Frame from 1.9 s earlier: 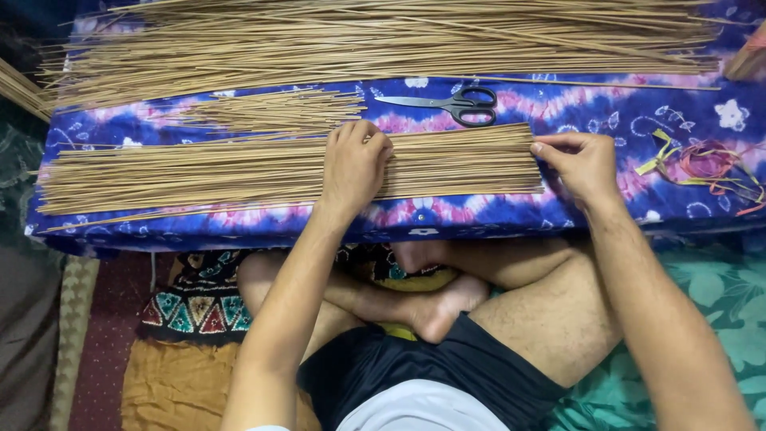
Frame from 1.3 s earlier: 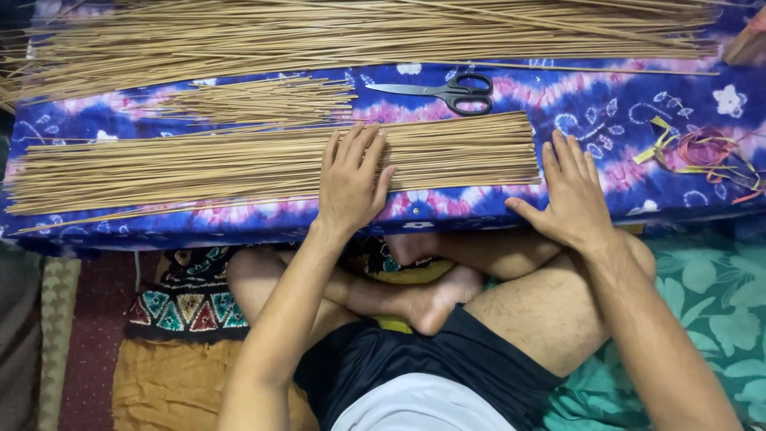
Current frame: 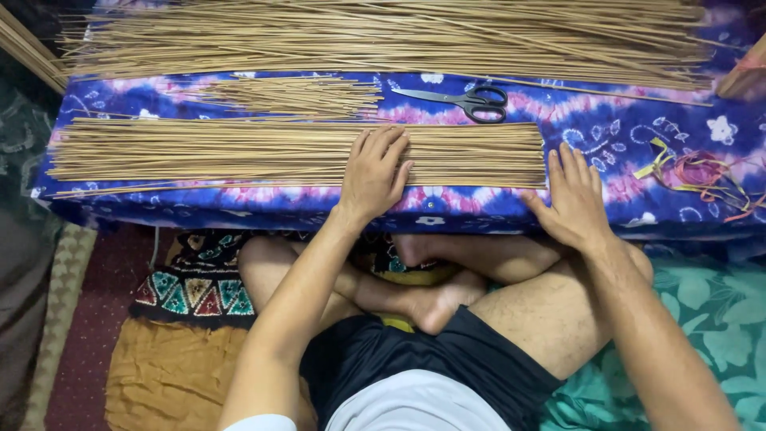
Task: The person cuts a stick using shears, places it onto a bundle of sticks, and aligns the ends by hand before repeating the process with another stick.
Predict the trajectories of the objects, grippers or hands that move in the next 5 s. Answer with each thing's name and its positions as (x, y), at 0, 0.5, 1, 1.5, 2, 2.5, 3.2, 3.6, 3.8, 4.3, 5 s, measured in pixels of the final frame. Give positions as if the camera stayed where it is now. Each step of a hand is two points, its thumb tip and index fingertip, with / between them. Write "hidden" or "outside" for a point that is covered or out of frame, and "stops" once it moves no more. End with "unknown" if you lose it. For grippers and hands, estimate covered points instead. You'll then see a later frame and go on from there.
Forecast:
long thin tan stick: (452, 74) (452, 74) (452, 74) (452, 74) (440, 77) (439, 90) (449, 130) (402, 148) (369, 153) (295, 139) (255, 139)
left hand: (412, 162)/(408, 135) (332, 96)/(330, 88) (335, 64)/(332, 66) (331, 66)/(331, 62) (333, 84)/(331, 82) (376, 107)/(375, 100) (393, 138)/(397, 136) (338, 146)/(344, 147) (383, 152)/(388, 150) (341, 136)/(342, 141) (420, 135)/(422, 141)
right hand: (522, 193)/(554, 156) (480, 119)/(484, 99) (438, 77)/(442, 68) (432, 81)/(436, 73) (444, 76)/(443, 73) (459, 70)/(458, 67) (420, 142)/(418, 139) (479, 148)/(478, 143) (450, 153)/(451, 153) (497, 146)/(499, 142) (527, 148)/(523, 143)

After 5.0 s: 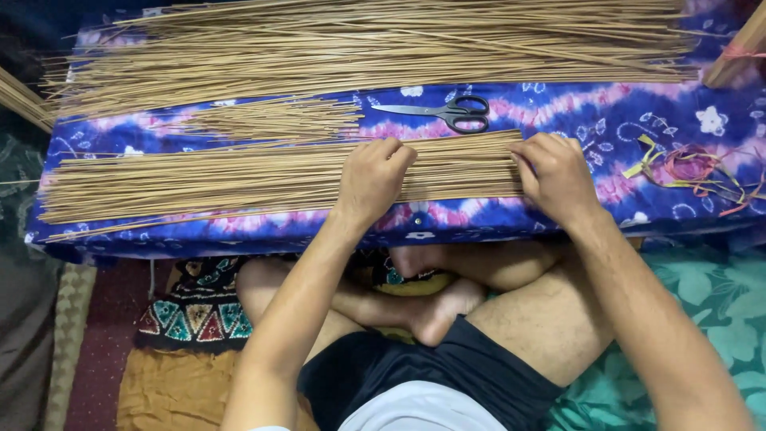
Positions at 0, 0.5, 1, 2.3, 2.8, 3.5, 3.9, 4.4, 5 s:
long thin tan stick: (245, 168) (258, 162) (258, 163) (264, 198) (258, 199) (294, 198) (315, 199) (386, 185) (427, 180)
thin tan stick: hidden hidden (288, 165) (289, 196) (282, 201) (324, 196) (351, 194) (422, 186) (462, 183)
left hand: (406, 154)/(408, 160) (422, 170)/(417, 159) (420, 171)/(413, 163) (410, 176)/(411, 180) (418, 178)/(418, 182) (395, 181)/(392, 187) (412, 187)/(409, 194) (399, 179)/(399, 186) (376, 176)/(373, 182)
right hand: (515, 158)/(511, 153) (525, 158)/(524, 154) (524, 160)/(523, 156) (530, 160)/(545, 137) (493, 168)/(494, 128) (483, 181)/(483, 184) (447, 195)/(440, 193) (453, 194)/(457, 194) (481, 190)/(479, 188)

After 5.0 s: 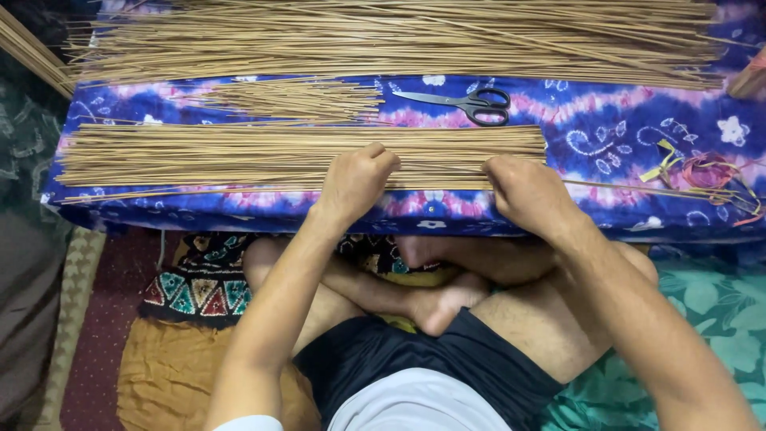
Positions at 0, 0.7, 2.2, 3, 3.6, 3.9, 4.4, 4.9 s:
black-handled scissors: (464, 103) (464, 103) (464, 103) (464, 103) (462, 96) (465, 94) (437, 115) (409, 129)
long thin tan stick: (443, 170) (507, 185) (485, 198) (466, 220) (450, 204) (456, 213) (464, 230) (467, 236)
thin tan stick: (479, 175) (548, 192) (515, 224) (502, 250) (484, 233) (491, 238) (494, 254) (495, 260)
left hand: (393, 162)/(389, 167) (404, 169)/(405, 153) (376, 137)/(377, 130) (373, 136)/(370, 130) (369, 136)/(366, 124) (373, 144)/(370, 133) (383, 152)/(381, 143) (385, 161)/(383, 145)
right hand: (497, 183)/(495, 181) (510, 192)/(501, 188) (476, 188)/(460, 187) (487, 111)/(488, 102) (488, 107)/(488, 95) (491, 108)/(498, 95) (438, 149)/(485, 130) (419, 159)/(459, 133)

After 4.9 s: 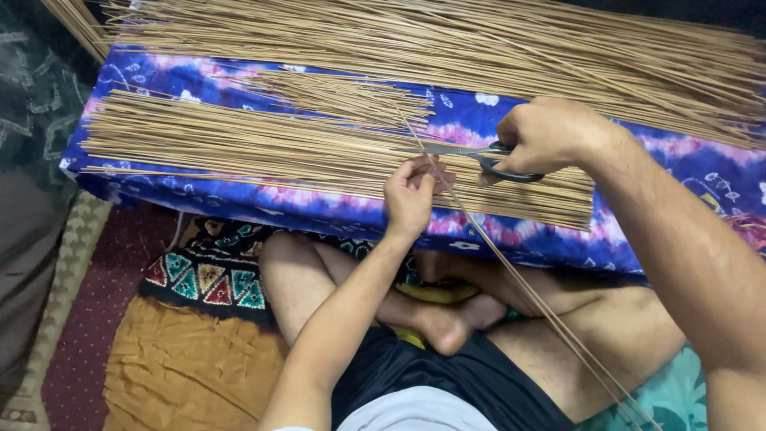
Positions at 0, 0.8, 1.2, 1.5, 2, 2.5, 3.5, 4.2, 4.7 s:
black-handled scissors: (481, 153) (473, 149) (474, 149) (475, 149) (515, 115) (510, 127) stops
long thin tan stick: (509, 266) (507, 268) (507, 276) (516, 283) (525, 299) (532, 286) (624, 220) (574, 193) (454, 169)
thin tan stick: (536, 296) (532, 296) (527, 301) (528, 300) (529, 304) (537, 291) (627, 224) (577, 195) (457, 171)
left hand: (434, 176)/(435, 159) (435, 179)/(438, 162) (436, 181)/(440, 164) (436, 179)/(439, 163) (438, 175)/(438, 164) (429, 162)/(427, 152) (442, 151)/(441, 112) (413, 165)/(416, 167) (433, 169)/(432, 172)
right hand: (482, 184)/(525, 163) (479, 183)/(519, 149) (481, 181)/(524, 150) (486, 177)/(524, 151) (521, 136)/(556, 134) (530, 129)/(532, 121) (510, 189)/(508, 194) (555, 192)/(550, 190) (548, 192)/(543, 191)

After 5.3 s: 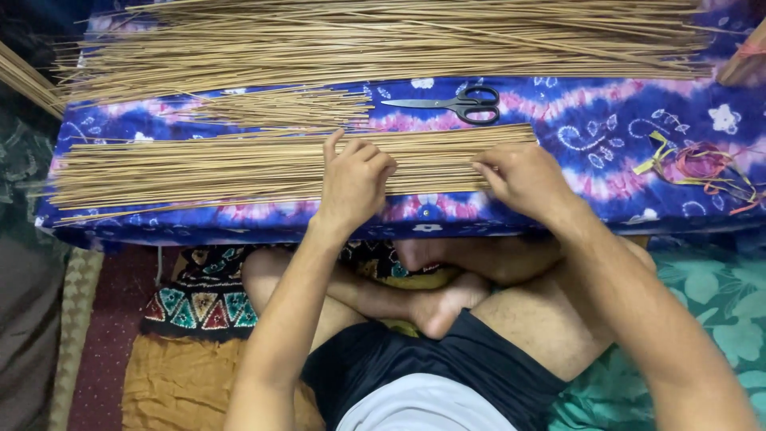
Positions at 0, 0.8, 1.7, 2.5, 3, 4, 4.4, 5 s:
long thin tan stick: (275, 174) (290, 165) hidden hidden hidden hidden hidden hidden
thin tan stick: (281, 175) (296, 167) hidden hidden hidden hidden hidden hidden
long thin tan stick: hidden hidden hidden hidden (422, 76) (433, 132) (424, 165) (267, 157)
left hand: (393, 168)/(390, 170) (393, 159)/(391, 160) (389, 165)/(388, 156) (355, 120)/(354, 110) (353, 78)/(353, 74) (311, 142)/(319, 149) (410, 161)/(415, 166) (359, 157)/(362, 160)
right hand: (483, 169)/(480, 169) (540, 155)/(544, 143) (552, 190)/(554, 168) (520, 131)/(516, 117) (432, 82)/(438, 76) (487, 134)/(487, 131) (445, 172)/(441, 167) (506, 165)/(508, 163)

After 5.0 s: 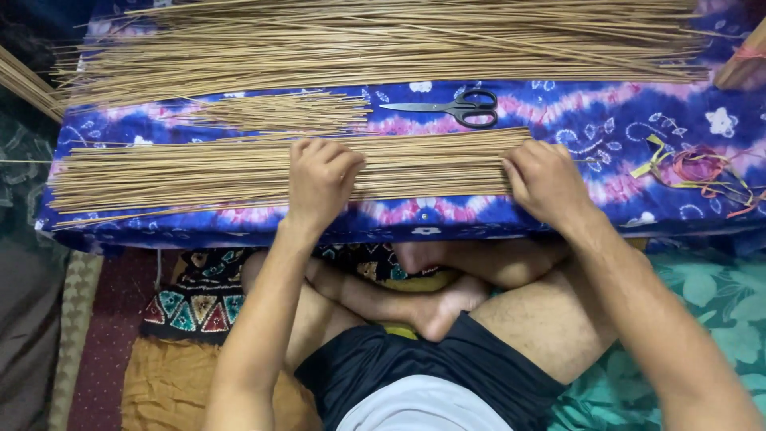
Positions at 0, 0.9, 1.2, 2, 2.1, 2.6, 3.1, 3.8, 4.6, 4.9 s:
long thin tan stick: (269, 160) (263, 168) (266, 164) (263, 200) (260, 206) (259, 215) (267, 207) (311, 206) (427, 193) (470, 186)
thin tan stick: hidden hidden (292, 164) (290, 196) (284, 205) (281, 212) (297, 205) (347, 201) (464, 196) (506, 189)
left hand: (360, 159)/(363, 162) (421, 169)/(421, 160) (422, 163)/(418, 162) (416, 173)/(419, 172) (416, 174)/(419, 174) (415, 181)/(419, 183) (421, 191)/(426, 194) (415, 192)/(410, 200) (417, 187)/(410, 192) (378, 184)/(374, 187)
right hand: (505, 165)/(507, 163) (531, 163)/(528, 154) (531, 162)/(527, 156) (545, 148)/(551, 136) (547, 145)/(554, 133) (532, 156)/(552, 133) (461, 193)/(461, 194) (442, 205)/(441, 201) (444, 202)/(441, 200) (491, 195)/(488, 194)

